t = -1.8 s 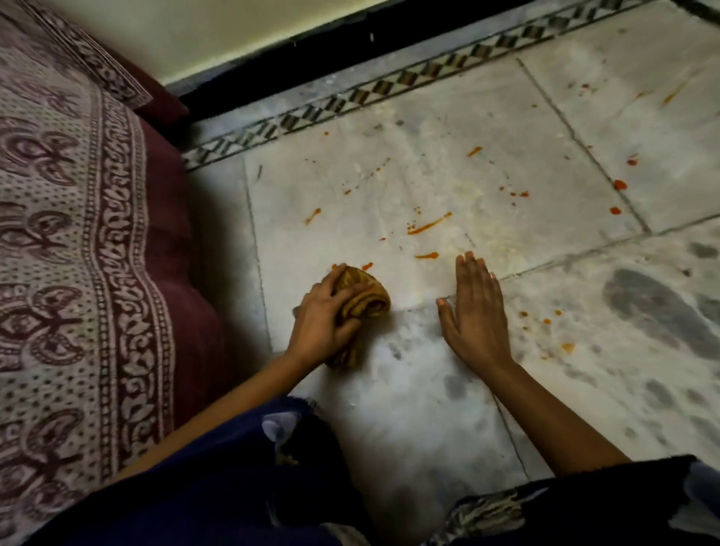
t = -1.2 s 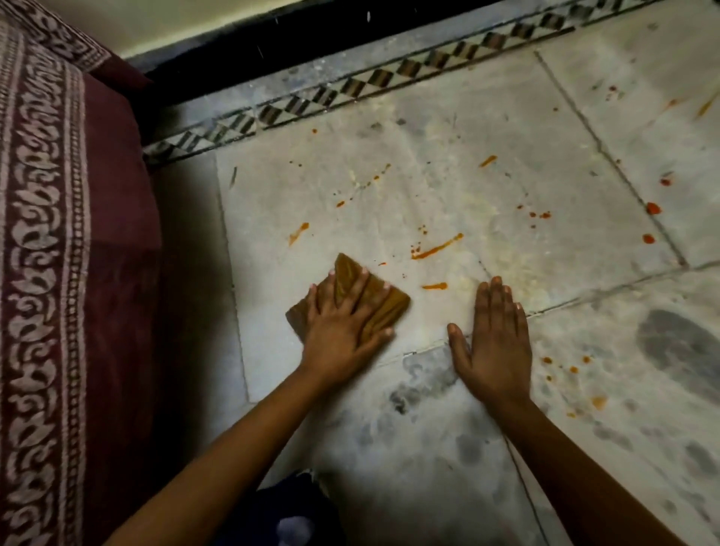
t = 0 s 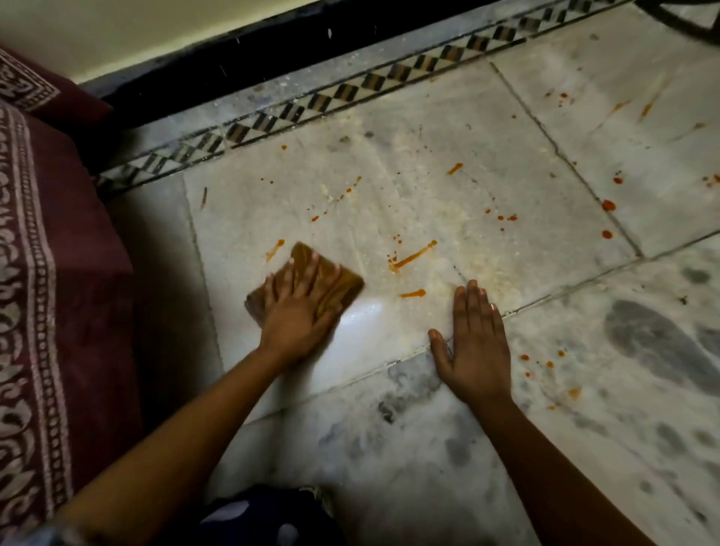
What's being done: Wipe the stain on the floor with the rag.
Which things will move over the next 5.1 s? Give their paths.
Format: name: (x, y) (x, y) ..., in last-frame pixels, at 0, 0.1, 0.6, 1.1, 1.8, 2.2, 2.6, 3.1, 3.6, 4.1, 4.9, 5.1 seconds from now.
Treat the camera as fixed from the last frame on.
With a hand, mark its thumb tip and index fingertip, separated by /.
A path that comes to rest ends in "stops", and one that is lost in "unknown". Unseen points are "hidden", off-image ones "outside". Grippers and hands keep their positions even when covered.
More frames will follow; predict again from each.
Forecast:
brown rag: (305, 293) (317, 263) (262, 250) (269, 230) (286, 257) (297, 250) (298, 206) (292, 170) (314, 169) (320, 167) (359, 184) (330, 174)
left hand: (341, 301)/(332, 259) (357, 270)/(347, 233) (298, 248)/(280, 216) (301, 225)/(288, 197) (315, 264)/(311, 229) (327, 263)/(325, 226) (329, 210)/(319, 181) (322, 168)/(309, 141) (345, 176)/(337, 146) (344, 169)/(339, 144) (395, 196)/(389, 161) (359, 183)/(352, 151)
right hand: (435, 327)/(463, 288) (435, 327)/(463, 288) (435, 315)/(467, 280) (434, 315)/(467, 281) (443, 283)/(470, 247) stops

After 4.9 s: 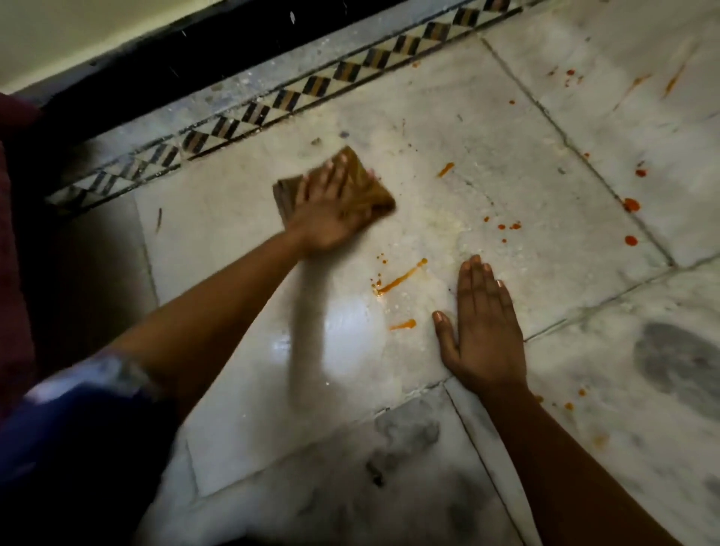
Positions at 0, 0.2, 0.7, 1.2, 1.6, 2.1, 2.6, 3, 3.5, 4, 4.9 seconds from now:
brown rag: (333, 196) (300, 185) (326, 153) (351, 189) (342, 240) (379, 211) (393, 257) (381, 217) (393, 233) (417, 267) (389, 144)
left hand: (375, 208)/(367, 166) (333, 194)/(324, 155) (366, 154)/(350, 123) (394, 193)/(370, 149) (380, 246)/(373, 201) (419, 213)/(409, 174) (433, 270)/(429, 224) (421, 226)/(414, 185) (446, 242)/(438, 199) (465, 291)/(454, 241) (431, 138)/(404, 112)
right hand: (440, 307)/(468, 263) (439, 306)/(469, 262) (441, 307)/(471, 263) (441, 306)/(467, 263) (469, 323)/(503, 281) (471, 324)/(503, 280) (474, 324)/(504, 281) (475, 324)/(508, 281) (477, 323)/(507, 281) (474, 325)/(505, 282) (533, 264)/(572, 228)

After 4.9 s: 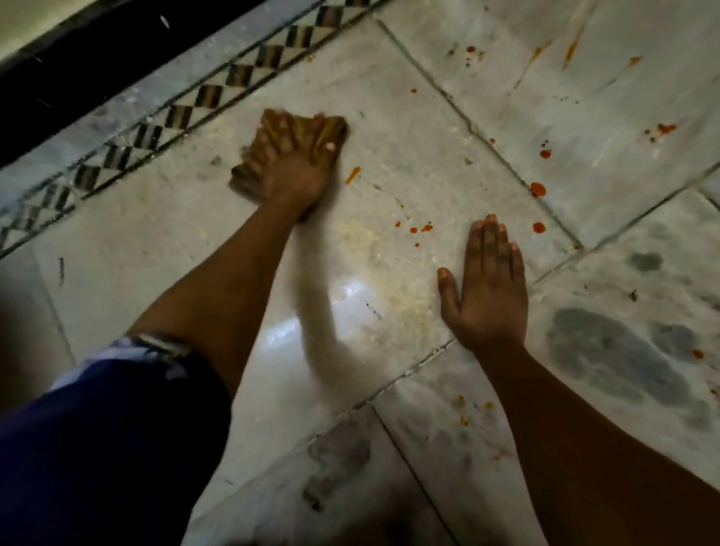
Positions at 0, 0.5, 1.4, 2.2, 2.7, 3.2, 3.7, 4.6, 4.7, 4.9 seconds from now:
brown rag: (290, 155) (277, 124) (301, 120) (398, 89) (411, 139) (401, 179) (401, 150) (328, 207) (317, 141) (336, 153)
left hand: (331, 144)/(301, 118) (317, 109)/(272, 89) (334, 130)/(325, 88) (441, 101)/(429, 64) (446, 153)/(449, 115) (439, 193)/(434, 151) (442, 152)/(434, 115) (359, 208)/(355, 171) (342, 129)/(326, 98) (367, 142)/(347, 109)
right hand: (447, 267)/(482, 223) (447, 266)/(483, 223) (446, 266)/(480, 225) (447, 267)/(482, 225) (448, 267)/(482, 227) (452, 265)/(482, 225) (461, 261)/(488, 224) stops

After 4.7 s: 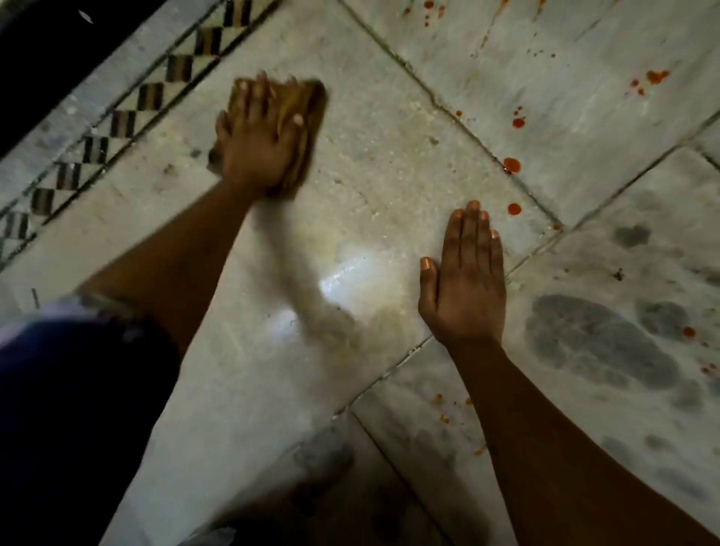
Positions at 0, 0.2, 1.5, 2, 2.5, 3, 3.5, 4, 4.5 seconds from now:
brown rag: (270, 135) (291, 146) (443, 234) (491, 211) (472, 216) (484, 216) (447, 195) (437, 176) (354, 170)
left hand: (293, 119)/(272, 84) (321, 132)/(297, 95) (474, 251)/(502, 222) (532, 245)/(555, 222) (505, 254)/(530, 231) (529, 239)/(553, 202) (502, 211)/(493, 152) (488, 177)/(478, 135) (400, 159)/(382, 120)
right hand: (430, 254)/(466, 210) (431, 253)/(464, 209) (520, 255)/(577, 224) (526, 257)/(595, 233) (519, 255)/(590, 232) stops

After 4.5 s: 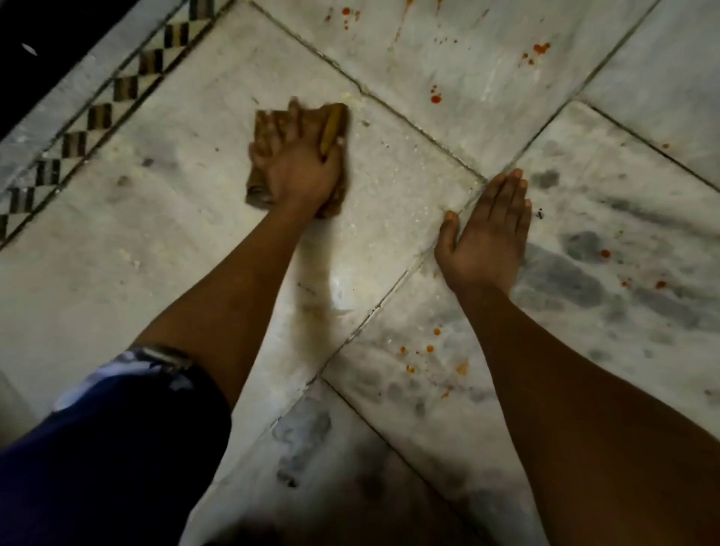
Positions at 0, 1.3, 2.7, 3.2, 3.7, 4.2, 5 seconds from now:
brown rag: (299, 158) (378, 202) (418, 65) (378, 6) outside outside (370, 19)
left hand: (338, 142)/(318, 110) (403, 171)/(391, 123) (461, 64)/(465, 26) outside outside outside (402, 20)/outside
right hand: (454, 212)/(508, 177) (626, 283)/(628, 192) (520, 111)/(577, 85) (520, 110)/(579, 82) (520, 110)/(578, 83) (519, 110)/(577, 83) (538, 69)/(600, 45)

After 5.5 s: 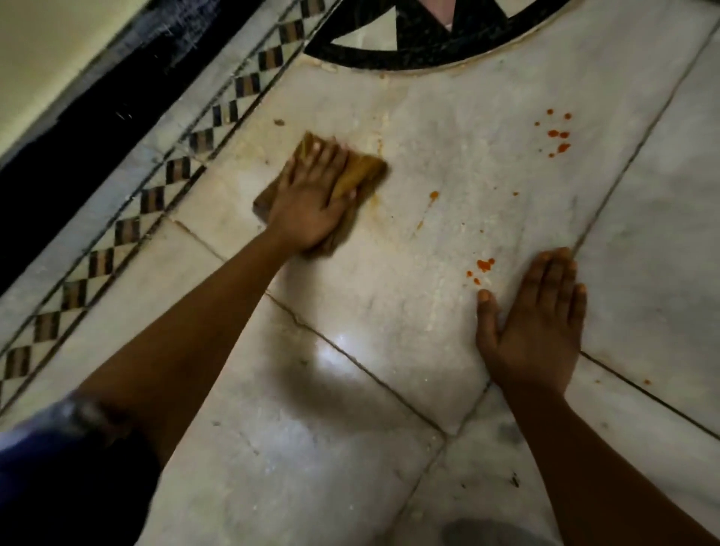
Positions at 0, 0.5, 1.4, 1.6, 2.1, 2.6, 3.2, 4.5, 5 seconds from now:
brown rag: (319, 189) (373, 128) (409, 66) (393, 90) (370, 64) (369, 80) (368, 228) (430, 153) (437, 153)
left hand: (353, 184)/(342, 142) (409, 118)/(403, 79) (454, 52)/(434, 11) (427, 94)/(426, 52) (402, 54)/(389, 18) (409, 72)/(400, 35) (398, 246)/(405, 202) (471, 156)/(472, 122) (489, 155)/(481, 119)

